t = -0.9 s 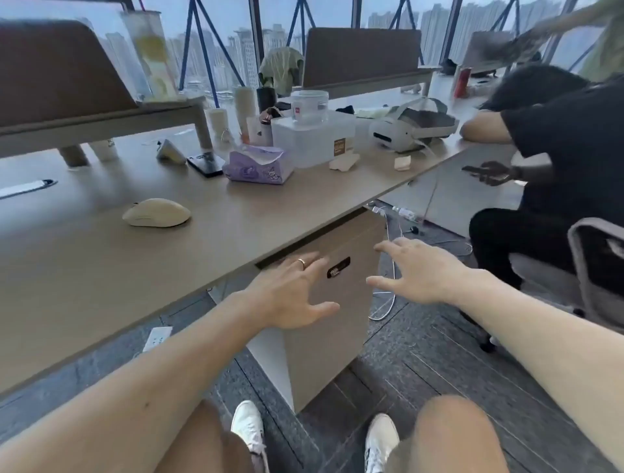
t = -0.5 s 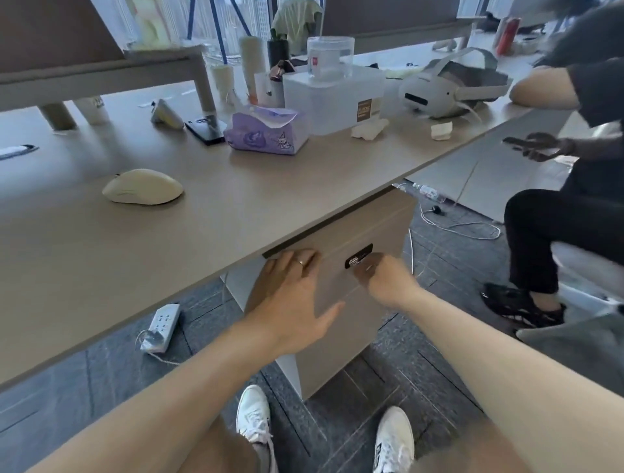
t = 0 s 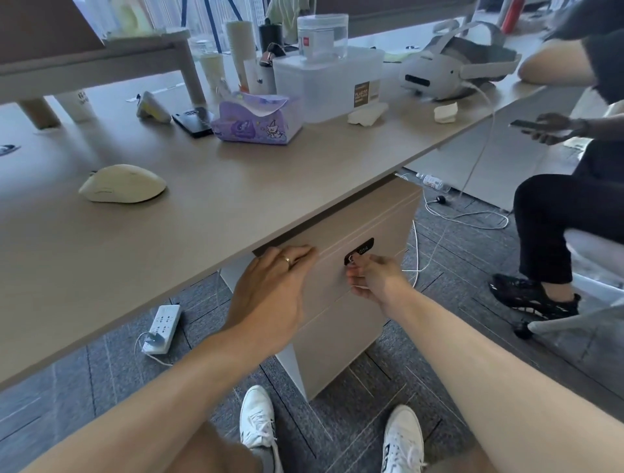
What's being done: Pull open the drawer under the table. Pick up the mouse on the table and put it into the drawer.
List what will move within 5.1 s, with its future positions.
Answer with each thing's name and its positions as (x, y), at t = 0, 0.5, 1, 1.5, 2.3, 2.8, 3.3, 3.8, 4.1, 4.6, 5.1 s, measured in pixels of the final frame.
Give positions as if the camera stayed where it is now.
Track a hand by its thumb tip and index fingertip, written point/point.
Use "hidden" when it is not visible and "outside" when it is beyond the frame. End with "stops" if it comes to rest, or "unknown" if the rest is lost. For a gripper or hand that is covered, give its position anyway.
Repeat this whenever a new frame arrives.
light wood drawer with black lock: (351, 260) (351, 261) (365, 274) (400, 305) (418, 321) (419, 319) (384, 307) stops
cream computer mouse: (123, 184) (123, 184) (123, 184) (123, 184) (123, 184) (123, 184) (123, 184) (123, 184) (123, 184) (111, 187) (255, 171)
left hand: (292, 286)/(315, 251) (277, 291)/(314, 248) (281, 282)/(316, 244) (273, 286)/(316, 244) (274, 287)/(315, 248) (331, 299)/(317, 253) (221, 164)/(197, 95) (7, 260)/outside (35, 254)/(15, 218) (32, 250)/(18, 214) (41, 253)/(20, 217)
right hand: (353, 256)/(353, 265) (356, 258)/(354, 266) (375, 272)/(371, 284) (455, 338)/(443, 345) (503, 376)/(485, 379) (503, 353)/(501, 362) (360, 202)/(390, 171) (101, 202)/(141, 165) (74, 191)/(93, 149) (91, 197)/(82, 175) (244, 183)/(230, 157)

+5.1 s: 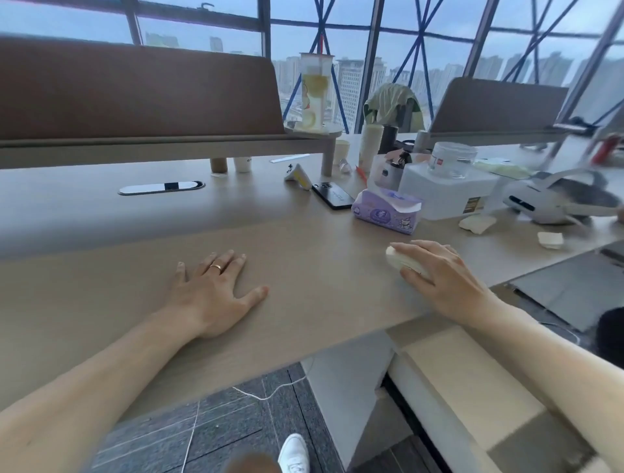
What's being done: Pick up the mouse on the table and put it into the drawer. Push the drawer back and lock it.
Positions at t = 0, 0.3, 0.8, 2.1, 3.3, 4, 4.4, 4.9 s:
light wood drawer with black lock: (492, 405) (492, 405) (492, 405) (492, 405) (528, 442) (485, 390) (462, 360) (451, 350)
cream computer mouse: (409, 261) (501, 303) (541, 372) (475, 383) (517, 408) (517, 408) hidden hidden
left hand: (266, 285)/(243, 252) (406, 347)/(390, 290) (467, 391)/(440, 323) (463, 391)/(433, 329) (469, 397)/(440, 327) (504, 422)/(447, 330) (433, 378)/(439, 332) (405, 355)/(431, 334)
right hand: (405, 271)/(394, 248) (496, 314)/(485, 285) (540, 379)/(522, 345) (478, 397)/(462, 371) (589, 443)/outside (529, 385)/(529, 381) (487, 349)/(487, 332) (454, 350)/(464, 321)

